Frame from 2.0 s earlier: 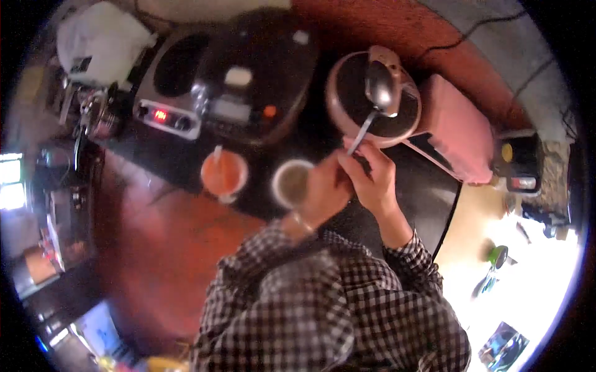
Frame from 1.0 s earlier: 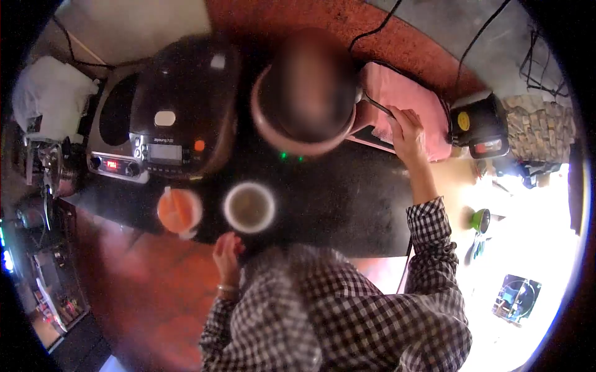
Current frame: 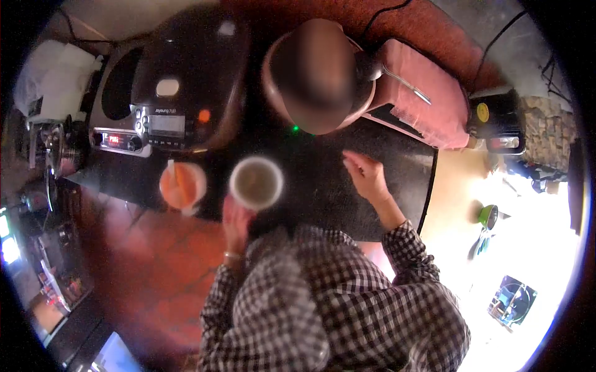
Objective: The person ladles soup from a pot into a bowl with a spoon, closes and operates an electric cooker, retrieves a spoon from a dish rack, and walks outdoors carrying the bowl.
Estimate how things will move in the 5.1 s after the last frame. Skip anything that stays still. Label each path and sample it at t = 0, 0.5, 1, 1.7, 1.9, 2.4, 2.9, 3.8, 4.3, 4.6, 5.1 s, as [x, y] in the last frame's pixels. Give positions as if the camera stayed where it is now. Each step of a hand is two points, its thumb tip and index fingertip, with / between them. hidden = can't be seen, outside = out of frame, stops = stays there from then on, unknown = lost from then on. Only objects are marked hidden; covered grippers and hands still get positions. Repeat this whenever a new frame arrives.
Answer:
left hand: [243, 206]/[236, 194] [239, 197]/[236, 183] [233, 200]/[233, 187] [228, 244]/[230, 233] [228, 250]/[230, 241] [218, 272]/[221, 262] [225, 290]/[227, 281] [236, 292]/[241, 291] stops
right hand: [348, 163]/[346, 153] [322, 174]/[316, 149] [328, 172]/[316, 144] [311, 161]/[294, 136] [311, 159]/[293, 132] [318, 146]/[301, 124] [318, 179]/[309, 152] [310, 167]/[298, 139] [309, 159]/[296, 134] [309, 158]/[295, 133] [312, 153]/[299, 131]

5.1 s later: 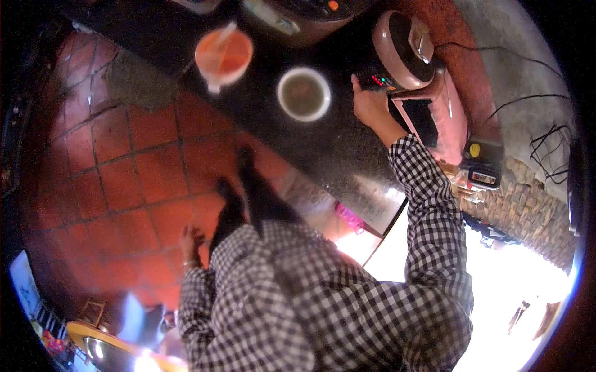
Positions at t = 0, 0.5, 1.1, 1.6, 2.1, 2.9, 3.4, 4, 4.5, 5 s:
left hand: [189, 223]/[193, 223] [189, 226]/[192, 225] [185, 222]/[188, 222] [183, 223]/[187, 224] [185, 224]/[187, 223] [186, 218]/[188, 219] [185, 219]/[190, 223] [185, 215]/[189, 216] [178, 234]/[182, 236] [154, 220]/[155, 219]
right hand: [359, 99]/[357, 78] [349, 123]/[353, 99] [368, 120]/[386, 103] [370, 106]/[386, 99] [370, 99]/[385, 94] [370, 100]/[375, 92] [329, 116]/[326, 104] [281, 171]/[274, 165] [214, 203]/[211, 192] [138, 165]/[137, 155]

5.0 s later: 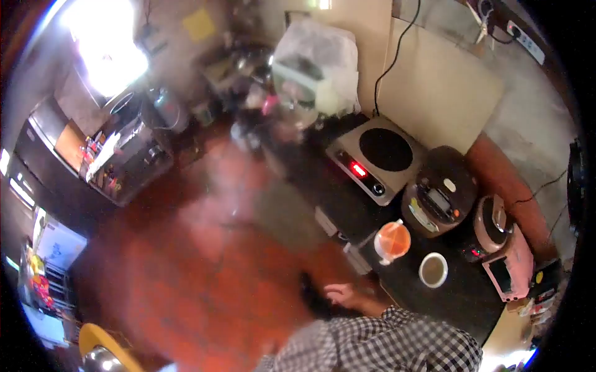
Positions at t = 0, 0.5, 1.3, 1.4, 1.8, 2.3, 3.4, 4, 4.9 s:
small metal spoon: hidden hidden hidden hidden hidden [293, 64] [348, 231] [378, 317] [422, 340]
left hand: [280, 334]/[279, 334] [255, 288]/[255, 287] [231, 224]/[232, 227] [229, 217]/[230, 220] [232, 210]/[231, 214] [234, 208]/[234, 210] [291, 219]/[296, 218] [402, 280]/[404, 276] [418, 275]/[426, 270]
right hand: [327, 294]/[324, 288] [319, 134]/[317, 130] [311, 74]/[314, 71] [311, 74]/[314, 72] [299, 69]/[303, 69] [298, 67]/[301, 67] [347, 250]/[347, 249] [364, 334]/[365, 332] [413, 360]/[414, 356]

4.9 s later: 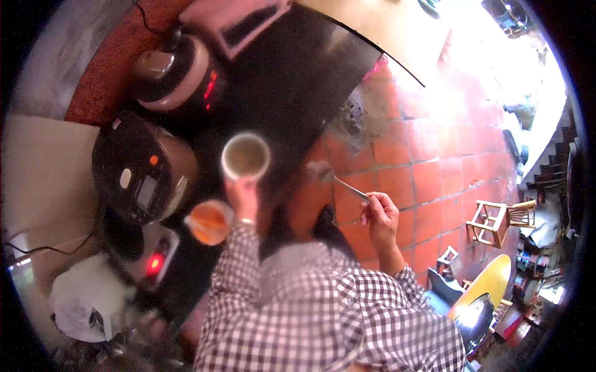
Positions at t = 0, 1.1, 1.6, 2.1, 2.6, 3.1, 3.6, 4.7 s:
white soup bowl: [246, 157] [448, 157] [486, 120] [501, 98] [502, 82] [504, 53] [500, 34] outside
small metal spoon: [344, 184] [466, 167] [490, 136] [503, 113] [513, 90] [510, 62] [501, 42] [479, 2]
left hand: [251, 179]/[242, 166] [430, 167]/[427, 143] [472, 120]/[469, 110] [492, 98]/[487, 92] [495, 81]/[489, 81] [499, 52]/[495, 52] [497, 36]/[493, 35] [471, 2]/[466, 2]
right hand: [375, 196]/[368, 194] [471, 188]/[472, 180] [497, 149]/[494, 146] [510, 123]/[506, 122] [521, 102]/[518, 99] [515, 70]/[513, 67] [506, 46]/[504, 46] [486, 8]/[484, 6]

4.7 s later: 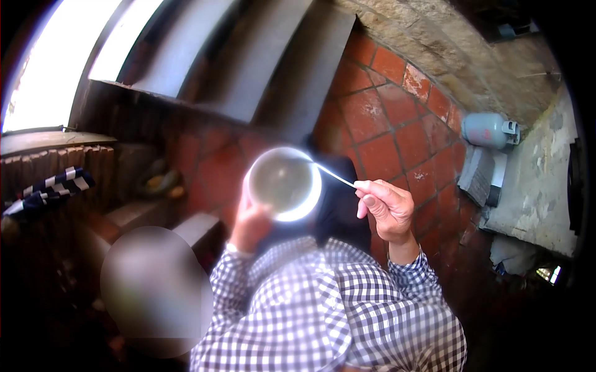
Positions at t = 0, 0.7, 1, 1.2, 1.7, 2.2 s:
white soup bowl: [284, 184] [266, 1] outside outside hidden hidden
small metal spoon: [326, 170] outside outside stops
left hand: [273, 205]/[272, 175] [252, 5]/[252, 4] outside outside unknown
right hand: [364, 199]/[359, 183] outside outside outside outside unknown

